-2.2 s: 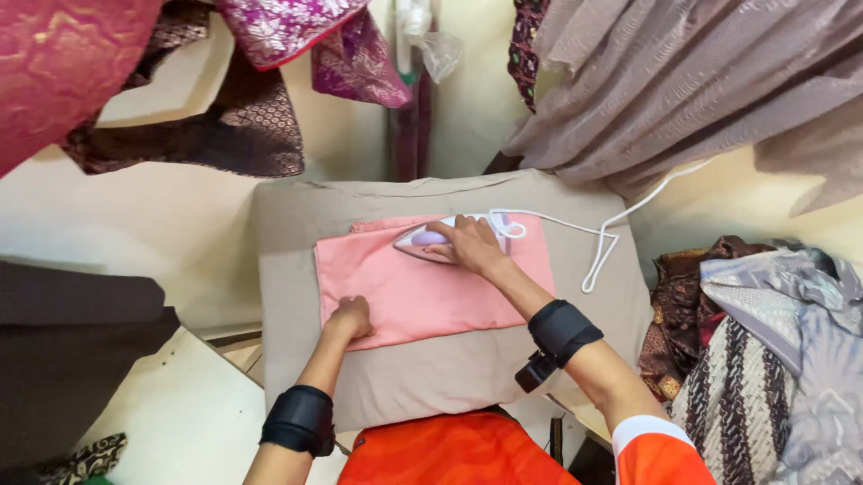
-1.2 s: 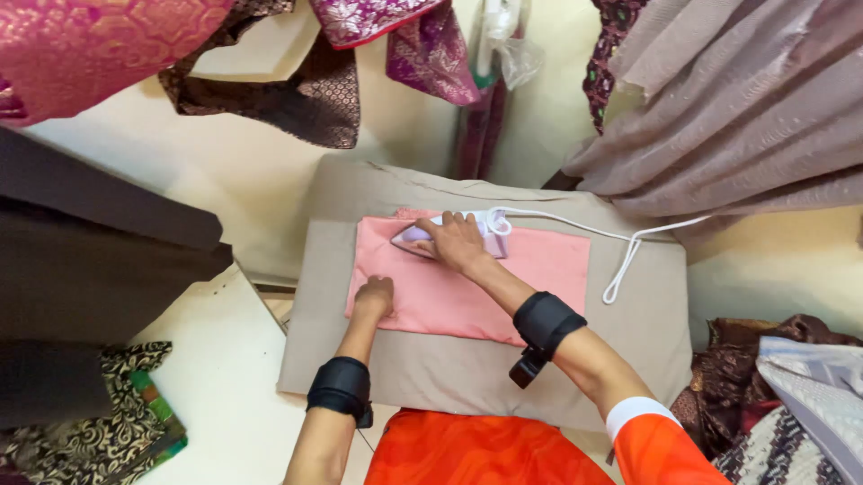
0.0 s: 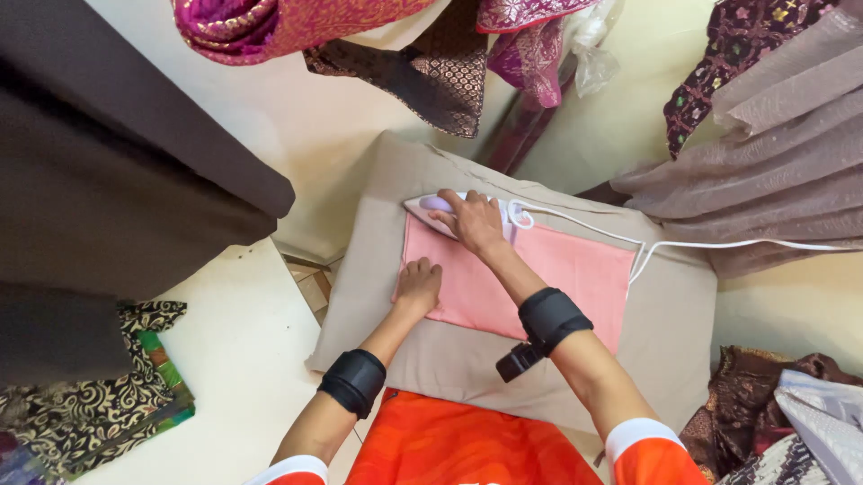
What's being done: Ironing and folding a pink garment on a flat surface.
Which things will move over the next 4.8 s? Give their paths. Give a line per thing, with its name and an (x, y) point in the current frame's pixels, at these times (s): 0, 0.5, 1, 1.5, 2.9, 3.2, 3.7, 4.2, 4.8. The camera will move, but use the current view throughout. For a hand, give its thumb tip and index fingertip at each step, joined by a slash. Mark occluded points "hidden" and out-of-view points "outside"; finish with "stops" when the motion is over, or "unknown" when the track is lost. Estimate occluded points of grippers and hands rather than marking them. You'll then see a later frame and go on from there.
pink satin garment: (506, 286) (506, 286) (506, 286) (506, 286) (502, 278) (502, 276) (511, 275) (478, 275) (470, 267)
white and lilac iron: (461, 217) (601, 263) (699, 299) (750, 364) (730, 355) stops
left hand: (436, 298)/(434, 273) (438, 312)/(433, 276) (442, 302)/(437, 285) (642, 370)/(639, 361) (609, 351)/(606, 342) (600, 346)/(598, 338) (603, 344)/(603, 335) (490, 300)/(488, 296) (415, 307)/(403, 298)
right hand: (433, 215)/(441, 194) (583, 259)/(594, 240) (695, 302)/(720, 309) (741, 379)/(745, 374) (625, 274)/(631, 271) (619, 269)/(620, 268) (634, 260)/(630, 249) (531, 203)/(534, 182) (460, 214)/(446, 195)

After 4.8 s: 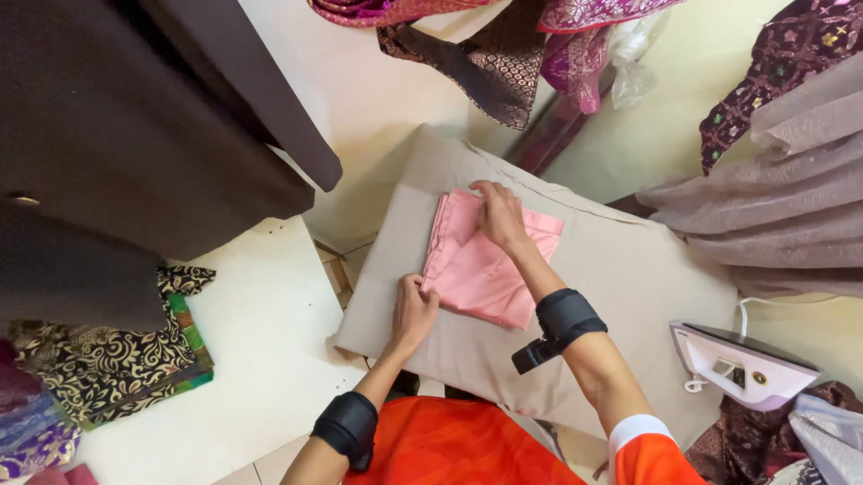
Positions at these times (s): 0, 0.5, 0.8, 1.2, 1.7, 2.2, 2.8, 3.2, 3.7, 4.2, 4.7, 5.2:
pink satin garment: (488, 263) (489, 264) (483, 263) (471, 258) (491, 265) (536, 294) (542, 289) stops
white and lilac iron: (742, 366) (742, 366) (742, 366) (742, 366) (742, 366) (742, 366) (760, 382) (699, 332) (585, 314) (598, 346) (605, 294) (602, 326)
left hand: (433, 293)/(421, 285) (446, 282)/(439, 275) (429, 287)/(422, 284) (444, 268)/(410, 246) (468, 265)/(456, 256) (507, 298)/(491, 277) (572, 316)/(577, 300) (547, 306)/(552, 284) (506, 338)/(522, 272) (505, 339)/(520, 268) (505, 308)/(523, 266) (507, 307)/(535, 254)
right hand: (485, 209)/(473, 189) (507, 212)/(505, 203) (474, 202)/(471, 195) (514, 213)/(542, 198) (533, 234)/(543, 234) (588, 286)/(604, 279) (742, 407)/(780, 410) (708, 329)/(698, 339) (591, 289)/(611, 268) (604, 325)/(627, 303) (615, 270)/(639, 253) (609, 303)/(633, 284)

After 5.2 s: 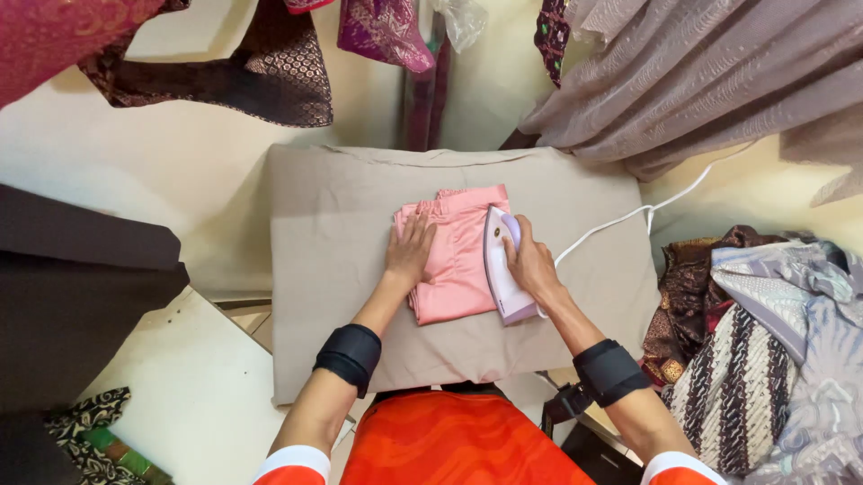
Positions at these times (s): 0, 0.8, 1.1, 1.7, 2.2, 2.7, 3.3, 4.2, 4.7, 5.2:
white and lilac iron: (510, 264) (456, 250) (464, 282) (451, 260) (438, 266) (418, 273) (476, 254) (509, 264) (537, 269) (547, 190)
left hand: (429, 282)/(432, 223) (415, 315)/(400, 249) (417, 314)/(399, 253) (414, 297)/(404, 291) (412, 297)/(403, 297) (381, 286)/(387, 284) (428, 250)/(429, 221) (447, 259)/(425, 219) (471, 287)/(444, 224) (466, 293)/(447, 228)
right hand: (506, 241)/(519, 214) (442, 228)/(445, 198) (453, 260)/(457, 230) (441, 235)/(448, 202) (429, 245)/(434, 212) (404, 253)/(405, 223) (470, 233)/(478, 202) (501, 246)/(513, 214) (528, 251)/(537, 220) (548, 174)/(567, 162)

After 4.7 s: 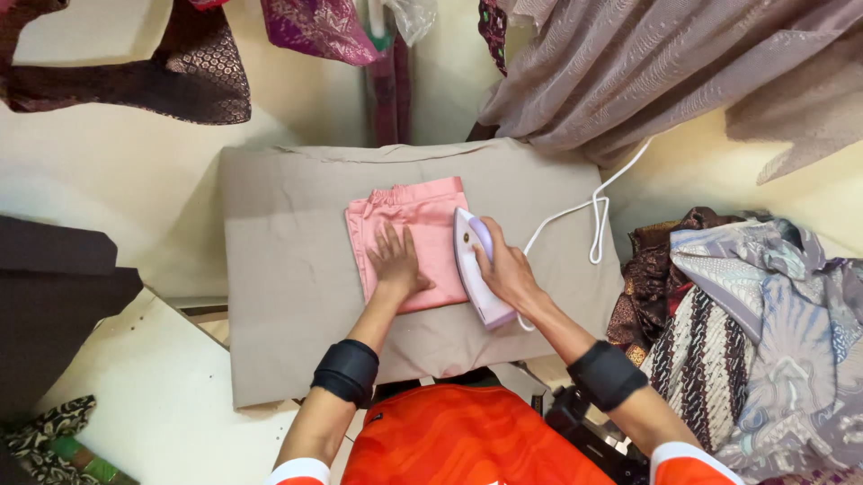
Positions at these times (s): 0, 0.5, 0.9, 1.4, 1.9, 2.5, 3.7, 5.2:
pink satin garment: (414, 244) (414, 244) (414, 244) (414, 244) (414, 244) (415, 255) (431, 246) (440, 245)
white and lilac iron: (483, 267) (498, 186) (609, 207) (607, 246) (600, 251) (600, 251) (600, 251) (499, 252)
left hand: (432, 287)/(403, 225) (428, 294)/(405, 228) (501, 272)/(497, 255) (567, 275)/(565, 273) (506, 278)/(499, 265) (466, 293)/(459, 278) (397, 289)/(386, 276) (446, 280)/(408, 235)
right hand: (476, 249)/(485, 217) (498, 170)/(518, 156) (603, 218)/(628, 208) (600, 271)/(611, 269) (551, 298)/(556, 291) (457, 206)/(460, 221) (423, 246)/(430, 215) (495, 234)/(517, 197)

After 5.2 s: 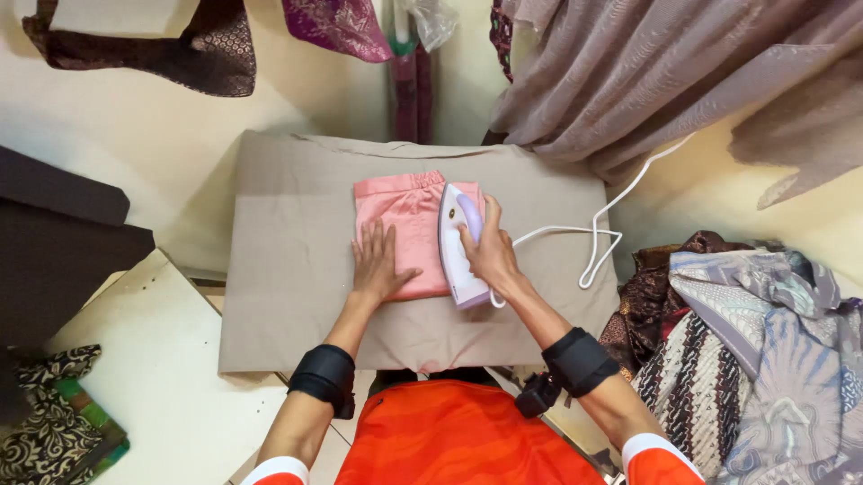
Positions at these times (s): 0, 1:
right hand: (460, 228)/(488, 196) (470, 209)/(483, 181)

